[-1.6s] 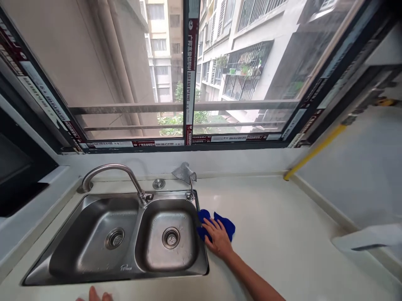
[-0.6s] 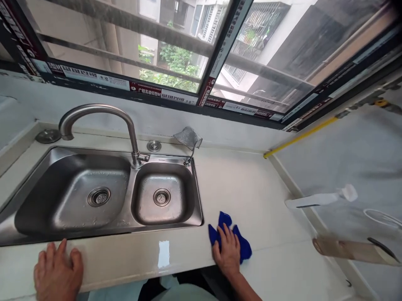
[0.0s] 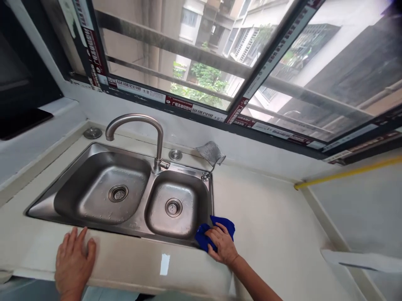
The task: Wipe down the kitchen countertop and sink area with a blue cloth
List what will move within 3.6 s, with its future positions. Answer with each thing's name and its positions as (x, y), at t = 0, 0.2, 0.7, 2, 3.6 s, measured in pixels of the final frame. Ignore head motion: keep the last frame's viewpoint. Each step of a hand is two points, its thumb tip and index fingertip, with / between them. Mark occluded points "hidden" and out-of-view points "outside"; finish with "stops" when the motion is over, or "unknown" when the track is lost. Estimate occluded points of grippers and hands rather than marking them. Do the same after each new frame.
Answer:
blue cloth: (215, 232) (216, 210) (217, 190) (140, 237) (139, 219)
left hand: (92, 240)/(85, 228) (91, 241)/(84, 229) (91, 241)/(84, 230) (88, 247)/(85, 234) (141, 225)/(134, 211)
right hand: (210, 245)/(203, 235) (210, 220)/(205, 213) (207, 194)/(206, 189) (143, 237)/(142, 222) (236, 239)/(234, 232)

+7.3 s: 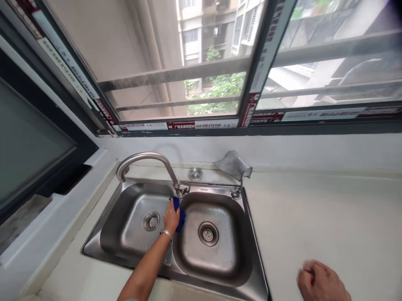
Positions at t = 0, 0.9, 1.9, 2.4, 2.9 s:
blue cloth: (178, 214) (183, 197) (210, 172) (214, 179) (235, 173)
left hand: (177, 208)/(172, 199) (198, 196)/(191, 183) (208, 165)/(202, 160) (230, 178)/(227, 178) (233, 176)/(233, 175)

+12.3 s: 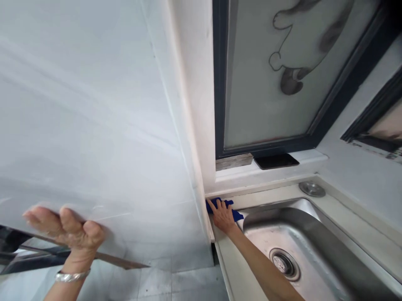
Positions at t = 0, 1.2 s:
blue cloth: (224, 210) (243, 287)
right hand: (217, 213)/(209, 201) outside/(233, 285)

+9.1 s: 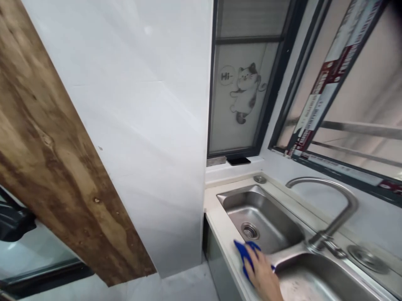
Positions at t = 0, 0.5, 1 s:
blue cloth: (250, 256) (251, 265) (253, 274)

